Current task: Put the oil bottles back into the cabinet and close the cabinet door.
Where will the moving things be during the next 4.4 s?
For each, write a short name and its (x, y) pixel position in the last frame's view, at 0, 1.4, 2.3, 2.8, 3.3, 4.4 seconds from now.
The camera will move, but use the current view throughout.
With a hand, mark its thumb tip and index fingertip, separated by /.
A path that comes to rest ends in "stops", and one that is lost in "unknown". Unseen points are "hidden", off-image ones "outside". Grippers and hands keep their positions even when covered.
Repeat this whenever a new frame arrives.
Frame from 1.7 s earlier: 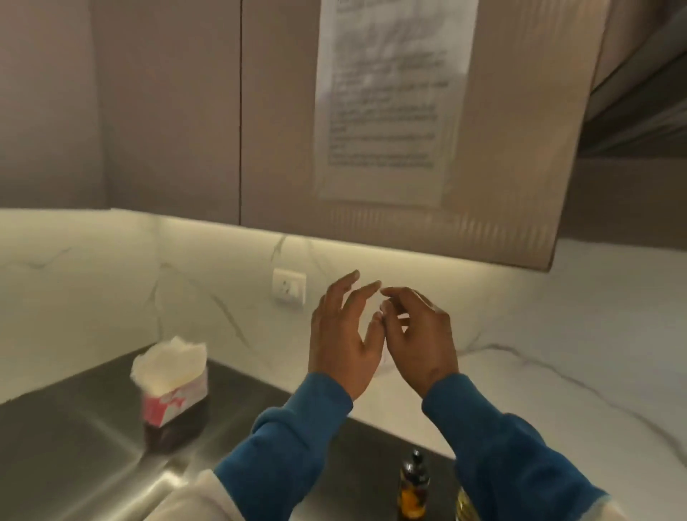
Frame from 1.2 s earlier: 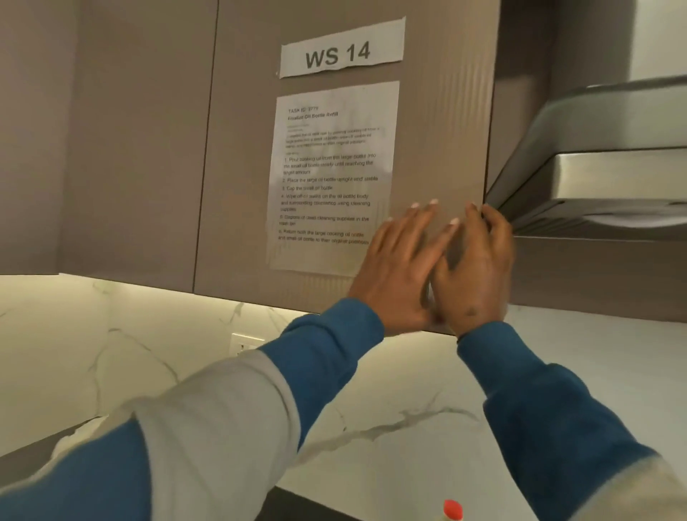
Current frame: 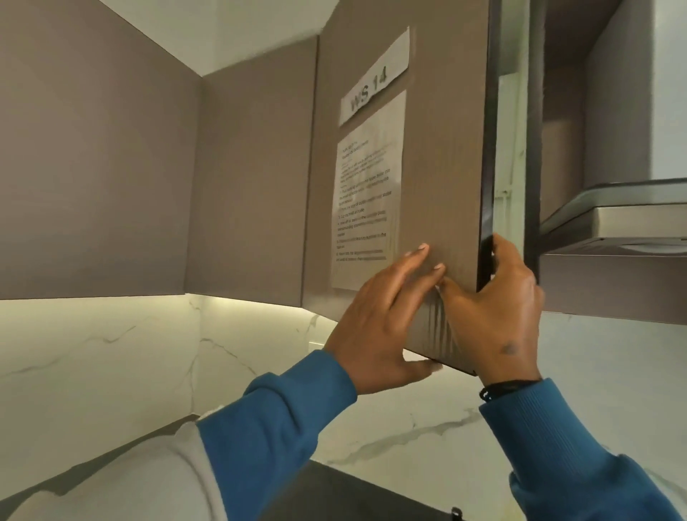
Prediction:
brown cabinet door with paper signs: (395, 161) (195, 130) (274, 230) stops
small oil bottle with black cap: (456, 515) (456, 515) (456, 515) (456, 515) (456, 515) (421, 484)
left hand: (440, 357)/(436, 267) (16, 329)/(27, 312) (283, 397)/(287, 378) (420, 508)/(422, 497) outside (429, 505)/(424, 476)
right hand: (434, 264)/(469, 233) (31, 339)/(45, 264) (286, 408)/(286, 372) (418, 508)/(428, 477) outside (422, 505)/(425, 483)

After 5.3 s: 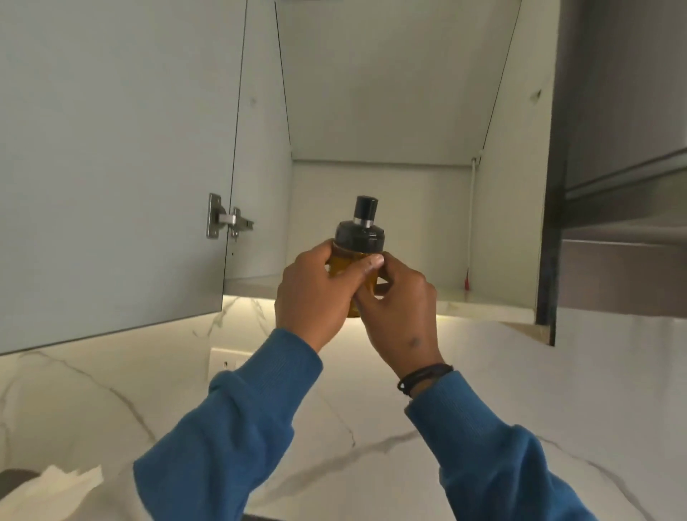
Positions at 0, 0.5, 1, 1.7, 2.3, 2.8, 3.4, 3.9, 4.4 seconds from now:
small oil bottle with black cap: (357, 260) (332, 247) (324, 248) hidden hidden hidden (328, 250) stops
large clear oil bottle with red cap: outside outside outside outside outside outside (454, 405) (464, 181) (448, 216)
left hand: (375, 251)/(362, 248) (344, 241)/(336, 250) (327, 246)/(320, 243) (504, 493)/(496, 468) outside outside (478, 467)/(441, 418) (475, 203)/(461, 194) (456, 217)/(440, 214)
right hand: (354, 271)/(358, 261) (332, 257)/(337, 255) (335, 256)/(337, 260) (501, 510)/(508, 491) outside outside (444, 475)/(469, 424) (439, 215)/(454, 203) (432, 227)/(437, 231)

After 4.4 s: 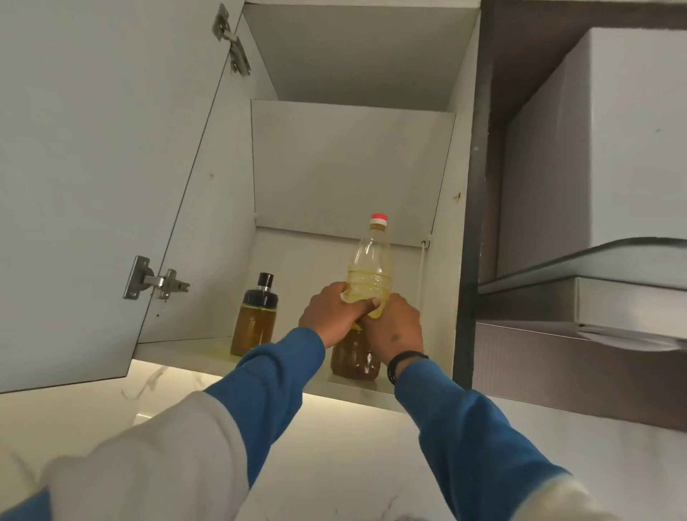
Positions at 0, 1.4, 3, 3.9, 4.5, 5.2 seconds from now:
brown cabinet door with paper signs: (91, 177) outside outside (338, 167) (321, 168) (310, 165)
large clear oil bottle with red cap: (366, 298) (306, 289) hidden hidden hidden hidden

